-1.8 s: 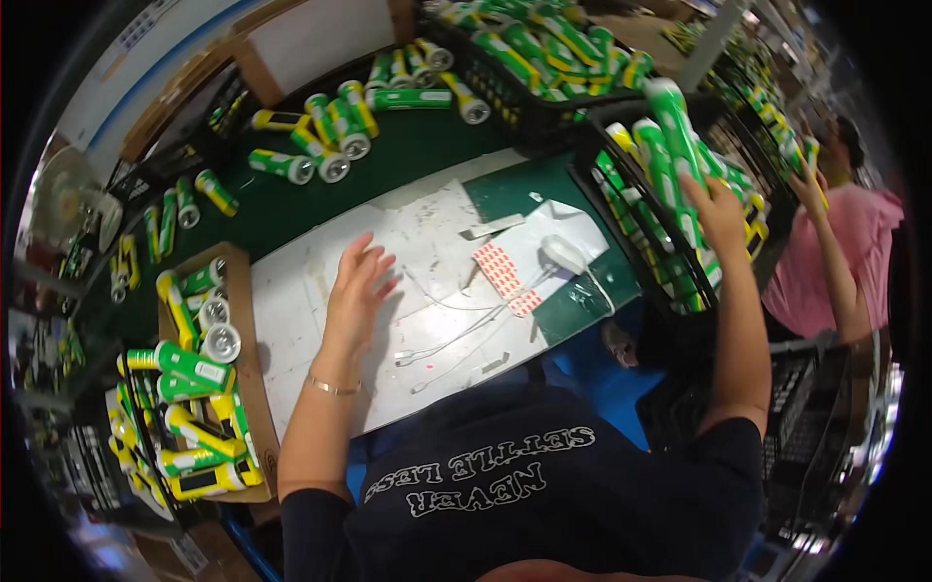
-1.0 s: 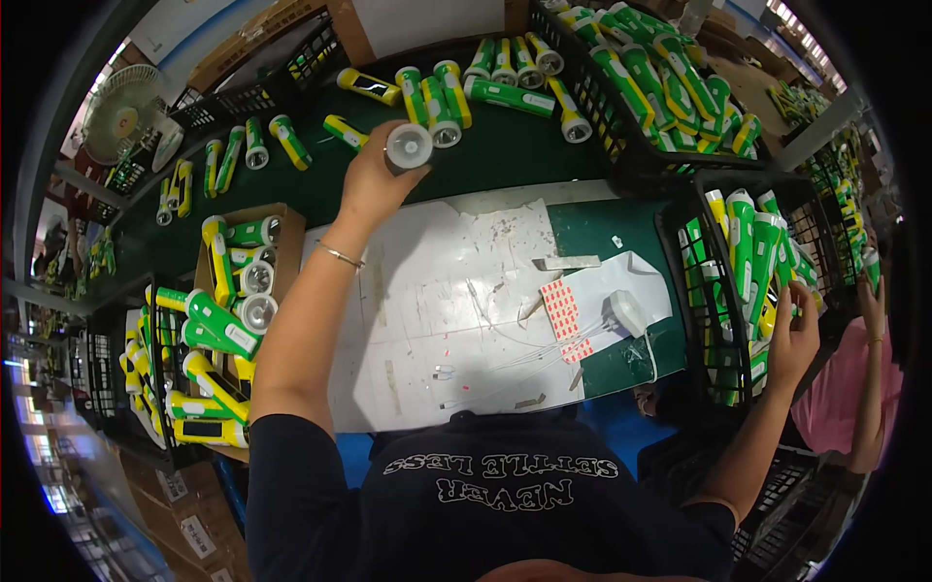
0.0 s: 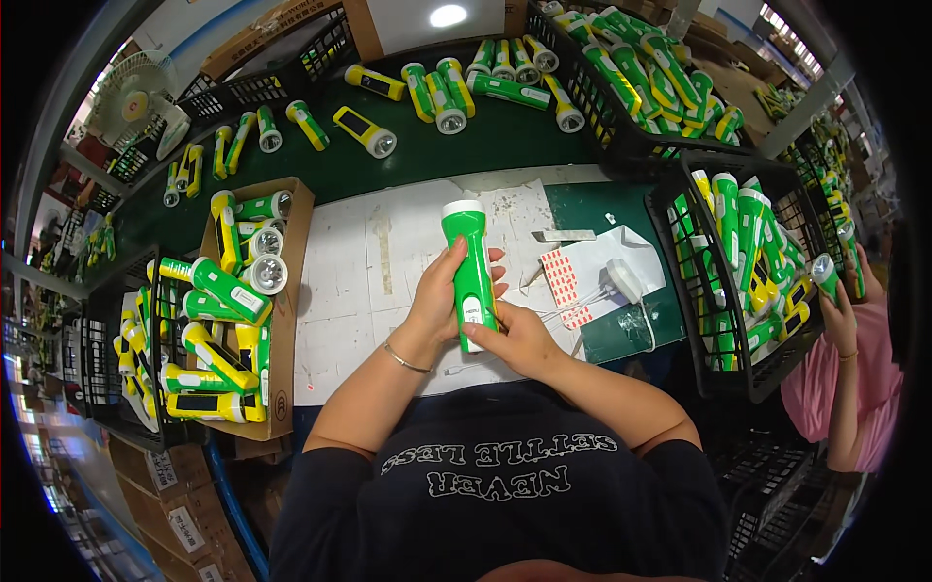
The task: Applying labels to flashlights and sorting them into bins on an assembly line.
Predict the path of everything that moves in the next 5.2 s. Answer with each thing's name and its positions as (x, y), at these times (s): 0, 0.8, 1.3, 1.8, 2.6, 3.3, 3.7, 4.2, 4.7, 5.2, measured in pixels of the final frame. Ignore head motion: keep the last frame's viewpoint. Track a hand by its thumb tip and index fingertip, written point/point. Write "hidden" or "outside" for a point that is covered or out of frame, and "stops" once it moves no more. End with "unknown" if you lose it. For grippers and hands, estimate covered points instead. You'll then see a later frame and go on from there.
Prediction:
green and yellow flashlight: (470, 274) (458, 281) (452, 285) (442, 284) (453, 286) (438, 290) (447, 283) (452, 280) (432, 254) (759, 203)
white charging cable: (511, 302) (511, 302) (511, 302) (511, 302) (511, 302) (492, 255) (486, 262) (492, 271) (486, 294) (519, 315)
thin metal pin tool: hidden hidden (484, 286) (473, 346) hidden hidden hidden (496, 260) hidden hidden
left hand: (454, 235)/(482, 240) (443, 243)/(469, 256) (440, 245)/(461, 251) (414, 238)/(450, 244) (469, 298)/(456, 259) (455, 322)/(439, 277) (464, 307)/(439, 264) (462, 307)/(439, 257) (451, 265)/(434, 232) (431, 174)/(408, 135)
right hand: (466, 331)/(467, 327) (455, 341)/(457, 336) (492, 306)/(500, 303) (487, 368)/(499, 364) (489, 277)/(490, 238) (480, 272)/(492, 246) (476, 280)/(483, 280) (485, 287)/(496, 292) (476, 313)/(484, 284) (748, 220)/(757, 243)

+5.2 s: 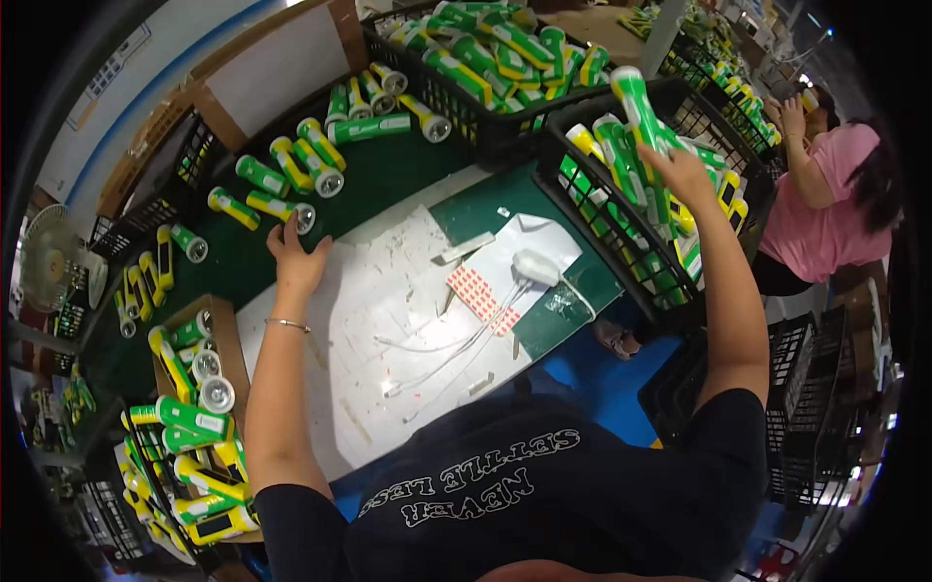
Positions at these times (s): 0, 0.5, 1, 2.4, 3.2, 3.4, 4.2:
green and yellow flashlight: (647, 131) (646, 152) (645, 143) hidden hidden hidden hidden
green and yellow flashlight: (280, 210) (263, 217) (288, 313) (399, 381) (408, 375) (374, 362) (346, 359)
left hand: (323, 240)/(289, 212) (275, 244)/(264, 233) (242, 281)/(306, 269) (353, 312)/(380, 291) (391, 337)/(412, 327) (359, 328)/(374, 323) (300, 333)/(353, 323)
right hand: (641, 153)/(661, 169) (651, 191)/(671, 144) (645, 160)/(664, 136) (426, 424)/(422, 431) (415, 417)/(419, 424) (419, 379)/(423, 390) (397, 413)/(424, 393)

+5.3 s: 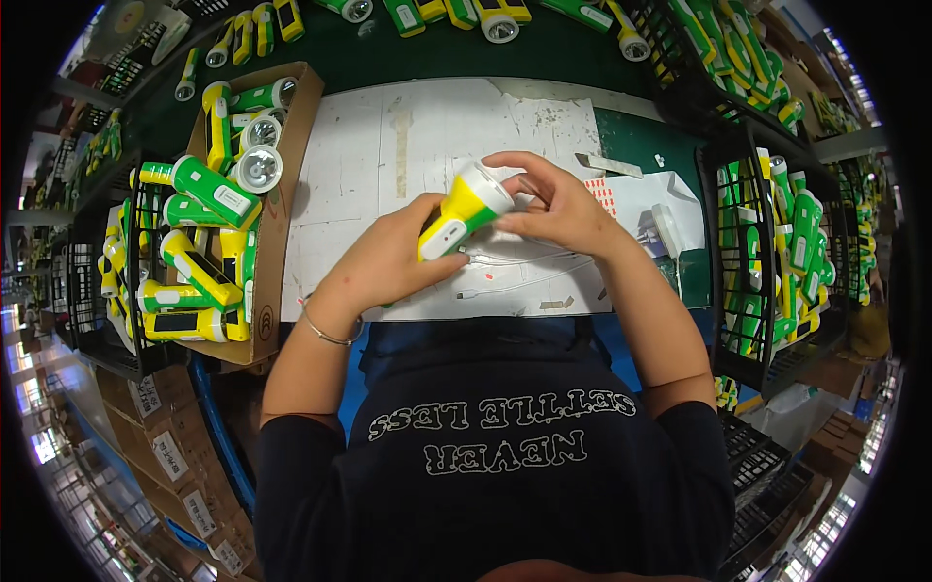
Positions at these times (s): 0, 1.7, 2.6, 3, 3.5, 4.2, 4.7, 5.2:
green and yellow flashlight: (460, 215) (478, 206) (527, 185) (800, 235) (780, 234) (775, 239) hidden hidden
green and yellow flashlight: (403, 13) (403, 13) (403, 13) (403, 13) (392, 5) (438, 83) (477, 188) (445, 220)
white charging cable: (517, 243) (515, 214) (526, 238) (530, 248) stops
thin metal pin tool: hidden (532, 197) hidden hidden hidden hidden hidden (562, 151)
left hand: (460, 263)/(453, 214) (486, 234)/(469, 166) (501, 220)/(489, 140) (449, 88)/(428, 48) (409, 30)/(399, 20) (413, 64)/(453, 70) (462, 140)/(496, 166) (426, 175)/(464, 189)
right hand: (501, 229)/(489, 171) (510, 221)/(518, 223) (559, 270)/(571, 230) (786, 249)/(798, 269) (777, 246)/(786, 256) (795, 239)/(796, 241) (725, 224)/(730, 218) (567, 165)/(572, 178)

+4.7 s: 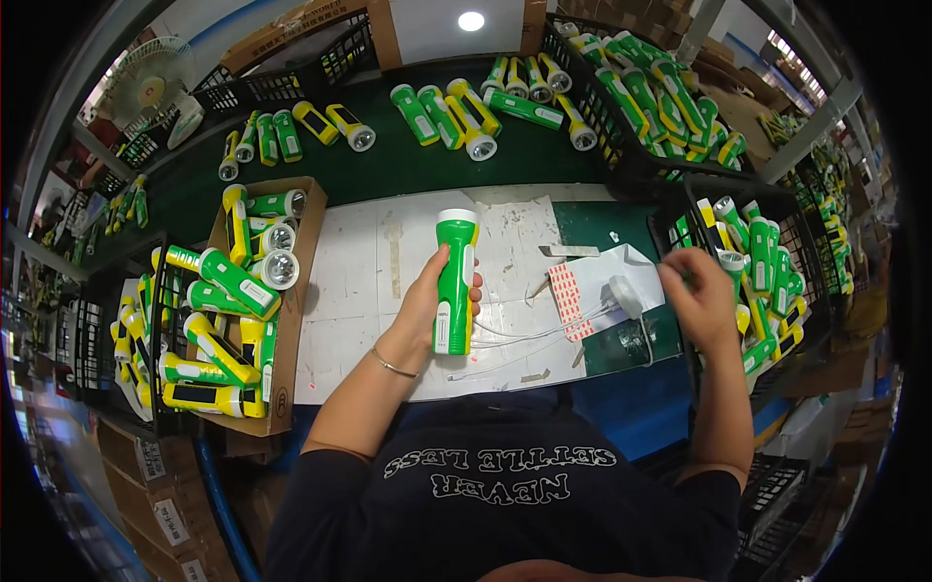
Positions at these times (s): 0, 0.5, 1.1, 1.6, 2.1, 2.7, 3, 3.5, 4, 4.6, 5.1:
green and yellow flashlight: (454, 282) (432, 308) (441, 318) (436, 327) (436, 317) (429, 321) (428, 319) (429, 322) (437, 333) (460, 306) (463, 295)
tape-wrapped blade: (571, 250) (571, 250) (571, 250) (568, 246) (533, 311) (506, 335) (504, 335) (501, 336) (545, 254) (574, 259) (574, 259)
thin metal pin tool: hidden (525, 244) (597, 221) hidden hidden hidden hidden hidden hidden (535, 293) (486, 326)
left hand: (443, 245)/(472, 263) (416, 275)/(447, 285) (443, 295)/(440, 282) (443, 304)/(453, 289) (478, 342)/(443, 274) (496, 352)/(448, 268) (492, 351)/(448, 271) (491, 353)/(448, 281) (469, 332)/(460, 288) (451, 273)/(475, 278) (460, 264)/(475, 263)
right hand: (666, 273)/(672, 267) (529, 255)/(536, 266) (593, 232)/(599, 238) (583, 250)/(583, 244) (545, 321)/(542, 306) (520, 344)/(517, 330) (521, 342)/(517, 331) (521, 341)/(517, 332) (559, 268)/(562, 254) (529, 306)/(534, 299) (496, 334)/(506, 330)

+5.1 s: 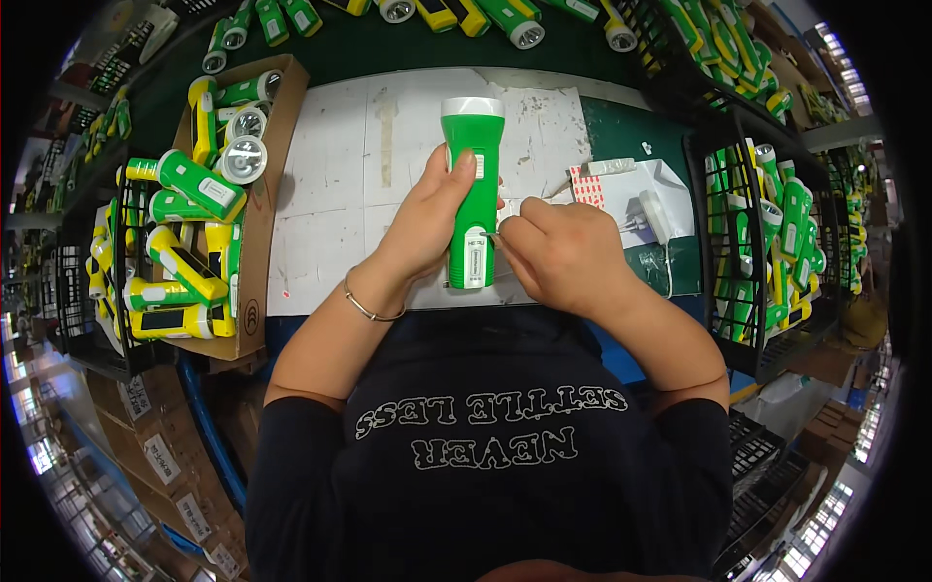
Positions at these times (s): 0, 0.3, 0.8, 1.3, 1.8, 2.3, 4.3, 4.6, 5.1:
green and yellow flashlight: (473, 194) (462, 192) (452, 201) (474, 222) (449, 220) (459, 199) hidden hidden hidden
green and yellow flashlight: (513, 20) (513, 20) (513, 20) (513, 20) (513, 20) (513, 20) (547, 22) (603, 46) (460, 229)
white charging cable: (509, 234) (509, 234) (509, 234) (509, 234) (509, 234) (498, 178) (502, 250) stops
left hand: (469, 155)/(486, 156) (439, 146)/(471, 152) (460, 173)/(464, 157) (427, 258)/(435, 215) (452, 264)/(451, 209) (461, 242)/(447, 182) unknown
right hand: (507, 245)/(520, 242) (496, 289)/(514, 284) (484, 218)/(530, 235) (527, 243)/(514, 171) (491, 219)/(489, 178) (493, 200)/(495, 198) (566, 58)/(571, 34) (613, 54)/(624, 19) (526, 163)/(514, 120)

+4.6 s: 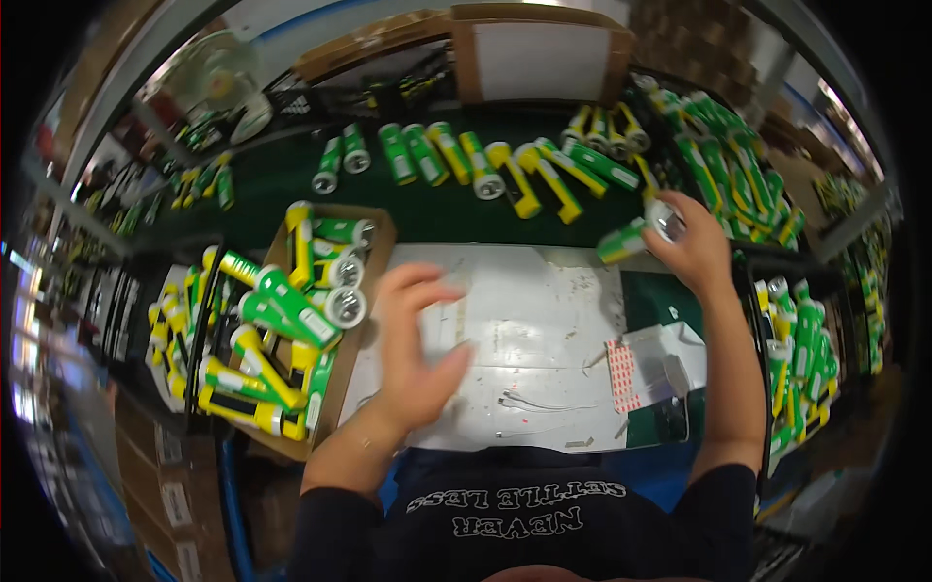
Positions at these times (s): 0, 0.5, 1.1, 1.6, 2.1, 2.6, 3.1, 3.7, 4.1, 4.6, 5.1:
green and yellow flashlight: (641, 234) (512, 407) (521, 383) (513, 374) (501, 367) (499, 384) (521, 380) (507, 389) (505, 396) stops
thin metal pin tool: hidden hidden (549, 377) (531, 379) (559, 352) (587, 322) hidden hidden hidden hidden hidden
left hand: (469, 350)/(450, 300) (523, 345)/(553, 355) (508, 334)/(534, 343) (514, 324)/(527, 326) (478, 320)/(515, 324) (505, 348)/(512, 343) (474, 399)/(478, 363) (470, 410)/(471, 372) (470, 407)/(476, 376) stops
right hand: (649, 238)/(659, 200) (574, 341)/(568, 303) (557, 388)/(557, 379) (539, 393)/(548, 389) (509, 418)/(539, 413) (563, 329)/(576, 340) (560, 387)/(550, 327) (560, 392)/(550, 325) (564, 397)/(551, 327) stops

